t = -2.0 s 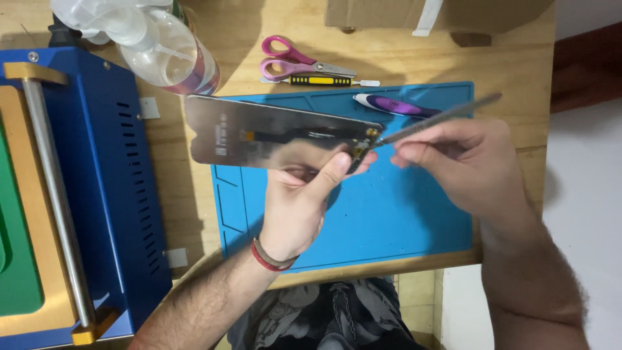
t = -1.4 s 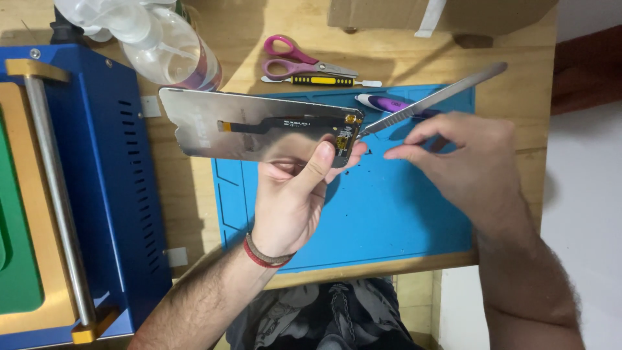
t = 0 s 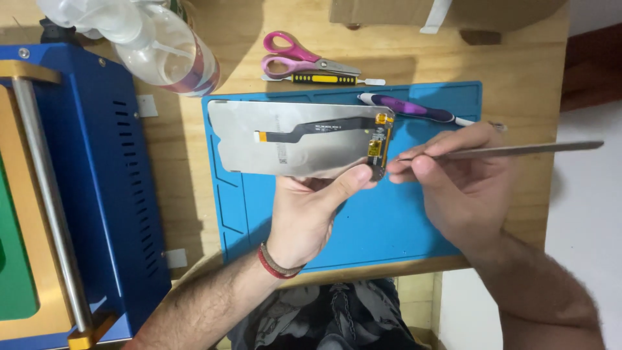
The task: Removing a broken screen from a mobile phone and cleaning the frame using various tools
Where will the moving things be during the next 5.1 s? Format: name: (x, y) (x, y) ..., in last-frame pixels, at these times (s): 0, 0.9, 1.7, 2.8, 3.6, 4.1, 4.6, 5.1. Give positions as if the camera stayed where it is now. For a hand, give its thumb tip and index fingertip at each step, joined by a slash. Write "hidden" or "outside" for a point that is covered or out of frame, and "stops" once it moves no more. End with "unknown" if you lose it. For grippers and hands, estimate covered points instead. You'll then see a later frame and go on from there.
cracked phone screen: (299, 140) (301, 143) (306, 139) (389, 297) (379, 297) (375, 286) (396, 306) (380, 302)
metal scalpel: (501, 152) (499, 159) (501, 161) (495, 224) (488, 224) (472, 218) (461, 187) (502, 202)
left hand: (365, 175)/(364, 157) (372, 180)/(372, 166) (369, 180)/(371, 172) (376, 256)/(394, 247) (382, 243)/(396, 239) (387, 238)/(400, 228) (380, 265)/(397, 266) (380, 249)/(393, 246)
right hand: (419, 157)/(434, 152) (404, 164)/(421, 163) (407, 167)/(425, 165) (421, 223)/(406, 222) (409, 217)/(403, 219) (398, 204)/(400, 197) (396, 177)/(411, 177) (441, 206)/(408, 199)

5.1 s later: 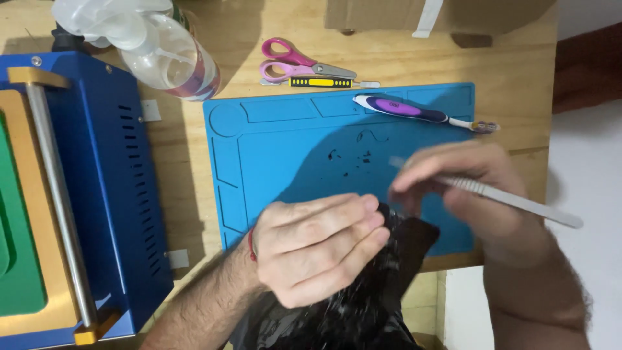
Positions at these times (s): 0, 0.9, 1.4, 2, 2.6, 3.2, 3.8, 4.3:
cracked phone screen: (371, 290) (296, 163) (303, 172) (302, 176) (297, 177) (302, 164) (297, 157) (300, 167)
metal scalpel: (488, 192) (522, 200) (454, 232) (442, 246) (438, 240) (437, 242) (439, 228) (475, 167)
left hand: (370, 238)/(384, 236) (348, 181)/(343, 159) (361, 190)/(368, 178) (360, 196)/(362, 170) (355, 194)/(356, 179) (357, 194)/(358, 169) (354, 183)/(353, 175) (356, 181)/(355, 159)
right hand: (429, 197)/(400, 193) (483, 163)/(477, 140) (416, 209)/(426, 197) (420, 217)/(407, 211) (426, 219)/(405, 202) (420, 220)/(400, 205) (413, 203)/(406, 190) (428, 167)/(432, 159)

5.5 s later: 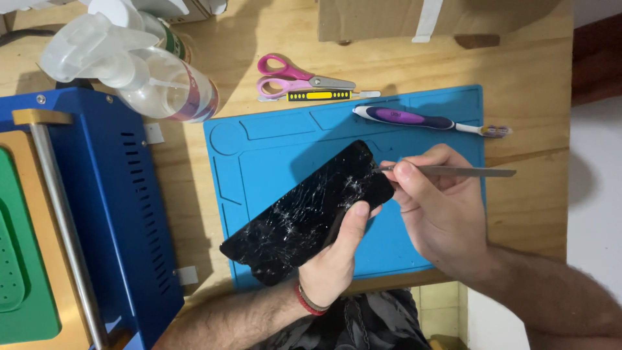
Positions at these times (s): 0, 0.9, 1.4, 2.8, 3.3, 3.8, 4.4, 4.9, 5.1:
cracked phone screen: (309, 214) (311, 194) (305, 187) (316, 194) (376, 257) (320, 188) (293, 175) stops
metal scalpel: (449, 171) (509, 134) (462, 147) (511, 167) (498, 204) (446, 224) (493, 171) (495, 161) (492, 173)
left hand: (363, 204)/(374, 191) (363, 203)/(362, 184) (359, 203)/(363, 188) (367, 216)/(379, 222) (353, 239)/(377, 213) (373, 227)/(369, 193) (356, 207)/(356, 186) (355, 200)/(359, 180) (354, 196)/(360, 175)
right hand: (403, 169)/(410, 169) (441, 149)/(423, 152) (403, 155)/(402, 162) (484, 166)/(458, 164) (410, 226)/(416, 232) (375, 213)/(374, 198) (444, 175)/(425, 179) (425, 182)/(423, 174) (411, 185)/(422, 181)

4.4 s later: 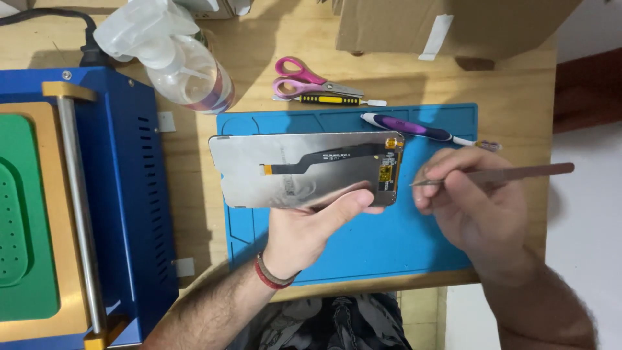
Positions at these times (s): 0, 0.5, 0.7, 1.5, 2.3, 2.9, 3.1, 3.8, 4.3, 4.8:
left hand: (367, 204)/(366, 185) (365, 197)/(369, 180) (366, 193)/(371, 174) (366, 193)/(369, 183) (364, 192)/(367, 176) (364, 185)/(363, 167) (364, 187)/(366, 167) (364, 189)/(368, 168) (365, 188)/(368, 166) (365, 189)/(367, 172)
right hand: (451, 177)/(432, 180) (433, 183)/(429, 177) (418, 186)/(427, 183) (413, 181)/(427, 180) (408, 184)/(423, 185) (415, 180)/(429, 178) (414, 181)/(428, 179) (414, 184)/(429, 182) (415, 182)/(429, 181) (410, 183)/(426, 183)

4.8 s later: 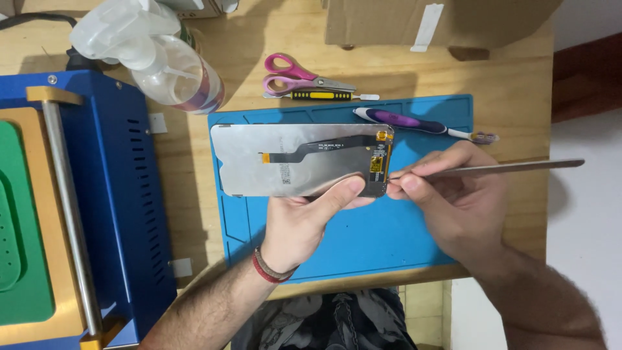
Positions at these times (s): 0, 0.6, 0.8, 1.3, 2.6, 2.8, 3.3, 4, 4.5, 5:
cracked phone screen: (302, 160) (300, 157) (301, 156) (302, 182) (378, 288) (382, 295) (387, 305) (377, 298) (382, 297) (383, 292)
metal scalpel: (486, 169) (484, 169) (484, 168) (497, 171) (485, 196) (447, 193) (412, 191) (457, 213) (461, 232) (451, 228)
left hand: (357, 186)/(359, 169) (355, 184)/(358, 164) (355, 183)/(358, 165) (360, 197)/(361, 184) (377, 256)/(379, 248) (375, 262)/(378, 260) (378, 272)/(381, 269) (379, 266)/(365, 276) (364, 266)/(349, 284) (367, 265)/(353, 275)
right hand: (402, 178)/(419, 178) (404, 178)/(419, 178) (401, 180)/(416, 179) (416, 182)/(430, 175) (421, 178)/(421, 179) (388, 179)/(390, 176) (376, 173)/(375, 177) (397, 222)/(387, 218) (388, 248)/(389, 243) (390, 241)/(383, 228)

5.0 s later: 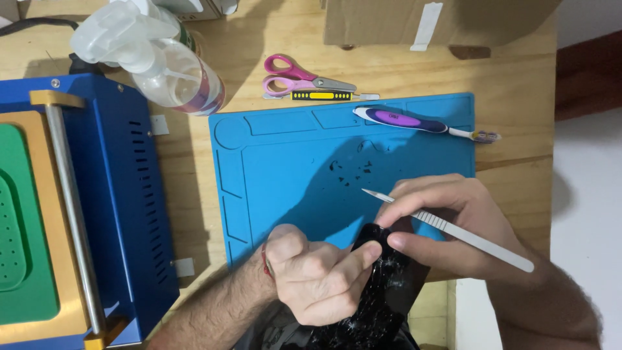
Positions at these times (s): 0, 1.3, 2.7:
cracked phone screen: (381, 292) (380, 292) (297, 159)
metal scalpel: (449, 227) (448, 229) (475, 181)
left hand: (365, 265)/(351, 274) (367, 261)/(350, 274) (355, 189)/(361, 173)
right hand: (389, 241)/(381, 228) (393, 242)/(390, 235) (397, 187)/(409, 186)

